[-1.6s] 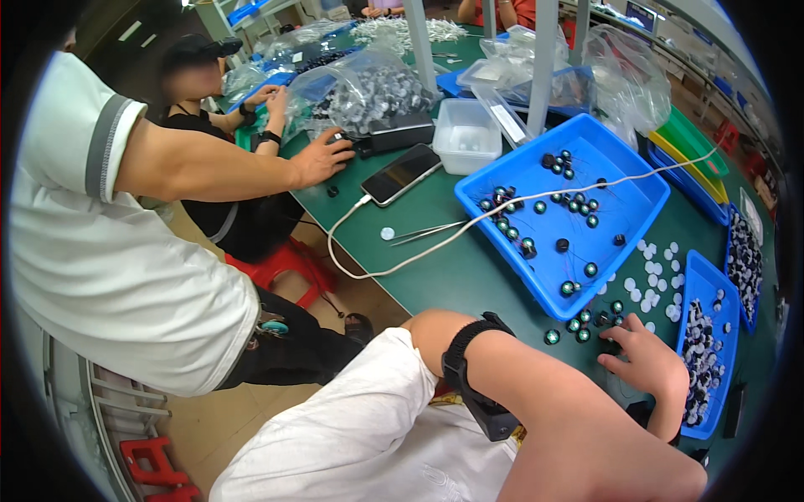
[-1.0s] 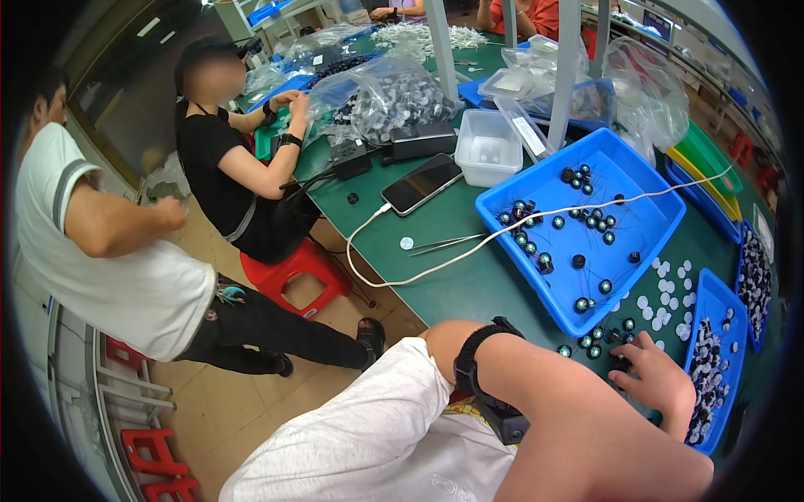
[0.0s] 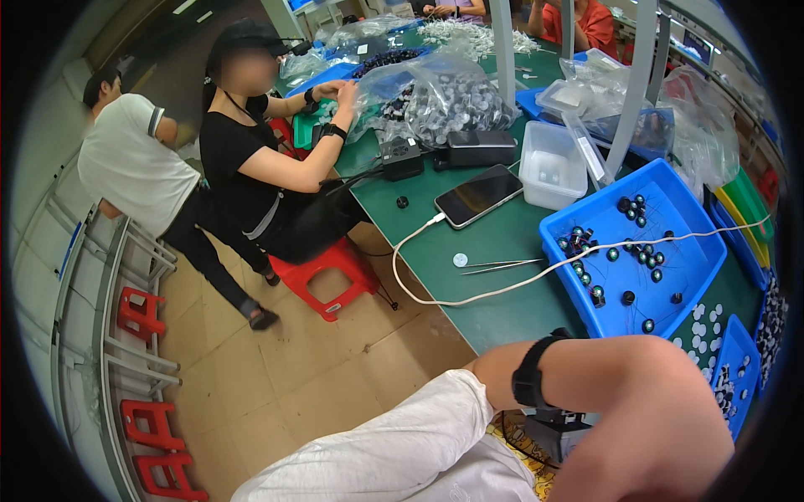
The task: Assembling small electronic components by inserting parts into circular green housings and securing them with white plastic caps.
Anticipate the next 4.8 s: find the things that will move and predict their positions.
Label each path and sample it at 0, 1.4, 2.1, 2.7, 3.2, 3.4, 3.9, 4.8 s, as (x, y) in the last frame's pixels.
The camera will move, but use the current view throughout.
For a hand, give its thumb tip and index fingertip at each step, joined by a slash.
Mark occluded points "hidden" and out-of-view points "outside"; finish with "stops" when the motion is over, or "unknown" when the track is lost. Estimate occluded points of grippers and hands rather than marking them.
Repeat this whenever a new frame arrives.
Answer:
empty black round housing: (402, 202) (402, 202) (402, 202) (402, 202) (402, 202) (402, 202) (402, 202) (434, 210)
left hand: outside/(617, 495) outside/(621, 499) outside outside outside outside (520, 408)/(539, 395) (440, 221)/(447, 181)
right hand: (648, 408)/(652, 386) (650, 404)/(654, 382) (649, 414)/(656, 389) (651, 422)/(658, 397) (653, 428)/(662, 401) (652, 431)/(661, 404) (655, 440)/(664, 408) (653, 445)/(662, 418)

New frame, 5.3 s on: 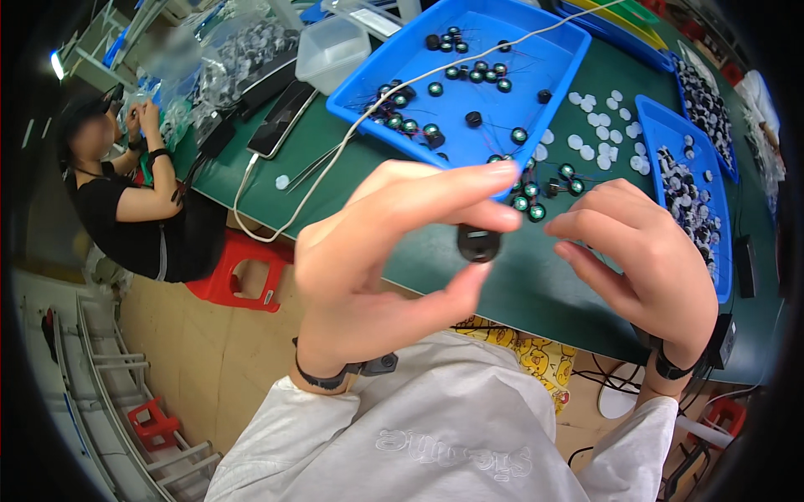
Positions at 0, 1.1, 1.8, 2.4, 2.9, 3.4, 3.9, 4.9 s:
empty black round housing: (479, 241) hidden hidden (428, 173) (454, 256) (477, 291) (472, 282) (477, 270)
small green circuit board with wires: (507, 158) (507, 158) (507, 158) (494, 154) (482, 150) hidden hidden (562, 241)
left hand: (461, 259)/(479, 158) (404, 139)/(411, 130) (416, 160)/(409, 131) (444, 192)/(420, 130) (465, 275)/(457, 242) (484, 310)/(485, 284) (477, 305)/(477, 285) (482, 292)/(492, 279)
right hand: (578, 251)/(567, 238) (592, 269)/(580, 227) (573, 222)/(562, 179) (509, 157)/(511, 142) (488, 132)/(492, 123) (485, 100)/(490, 106) (478, 115)/(481, 102) (611, 236)/(560, 219)

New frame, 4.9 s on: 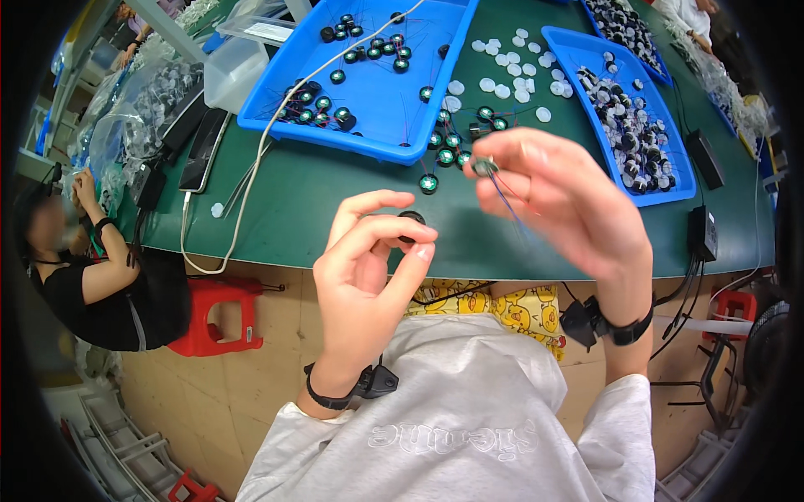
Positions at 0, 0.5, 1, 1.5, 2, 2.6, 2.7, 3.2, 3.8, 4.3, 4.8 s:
empty black round housing: (411, 226) (506, 272) (530, 294) (544, 301) (547, 305) (552, 304) (552, 304) (555, 301) (540, 295) (501, 258) (483, 244)
small green circuit board with wires: (484, 167) (558, 284) (541, 309) (550, 315) (554, 317) (556, 316) (555, 317) hidden hidden hidden hidden
left hand: (424, 247)/(429, 229) (504, 309)/(489, 248) (509, 324)/(523, 281) (524, 323)/(539, 287) (518, 329)/(538, 296) (524, 324)/(538, 297) (522, 321)/(536, 299) (520, 317)/(536, 307) (529, 339)/(534, 284) (500, 278)/(497, 251) (477, 258)/(476, 235)
right hand: (532, 143)/(476, 147) (554, 296)/(551, 254) (536, 325)/(566, 295) (537, 330)/(575, 300) (541, 338)/(578, 304) (541, 325)/(575, 306) (540, 323)/(573, 307) (542, 322)/(575, 300) (537, 306)/(537, 255) (504, 274)/(503, 241) (489, 255)/(485, 233)

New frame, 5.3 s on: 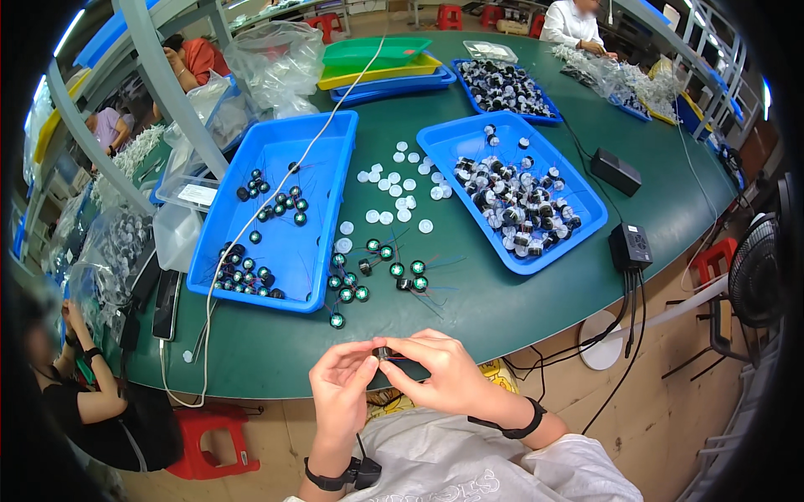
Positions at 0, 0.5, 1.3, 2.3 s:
empty black round housing: (383, 353) (385, 352) (388, 346) (397, 345)
left hand: (374, 361)/(368, 343) (383, 365)/(381, 338) (391, 355)/(386, 334) (386, 348)/(389, 334)
right hand: (387, 369)/(384, 343) (395, 363)/(380, 332) (393, 355)/(382, 328) (398, 357)/(387, 323)

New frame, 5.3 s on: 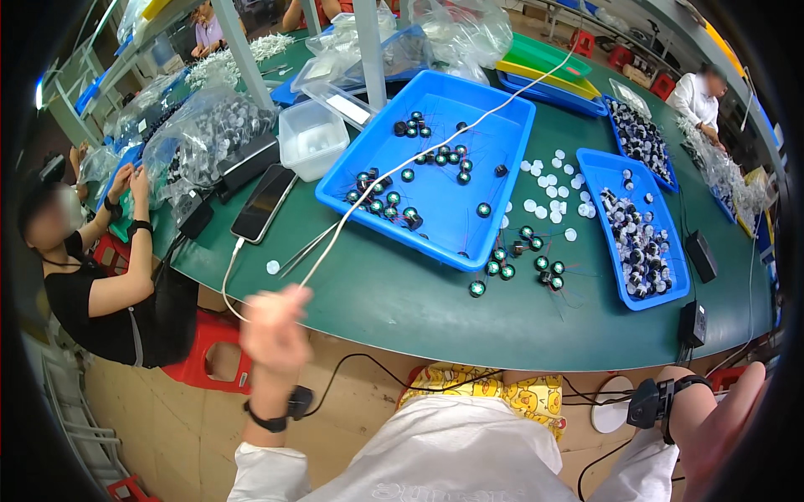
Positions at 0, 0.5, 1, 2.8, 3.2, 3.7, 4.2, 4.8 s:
left hand: (287, 311)/(301, 292) (472, 321)/(482, 311) (471, 322)/(480, 302) (515, 295)/(514, 292) (493, 303)/(492, 299) (480, 310)/(472, 306) (476, 289)/(465, 296) (468, 289)/(464, 286)

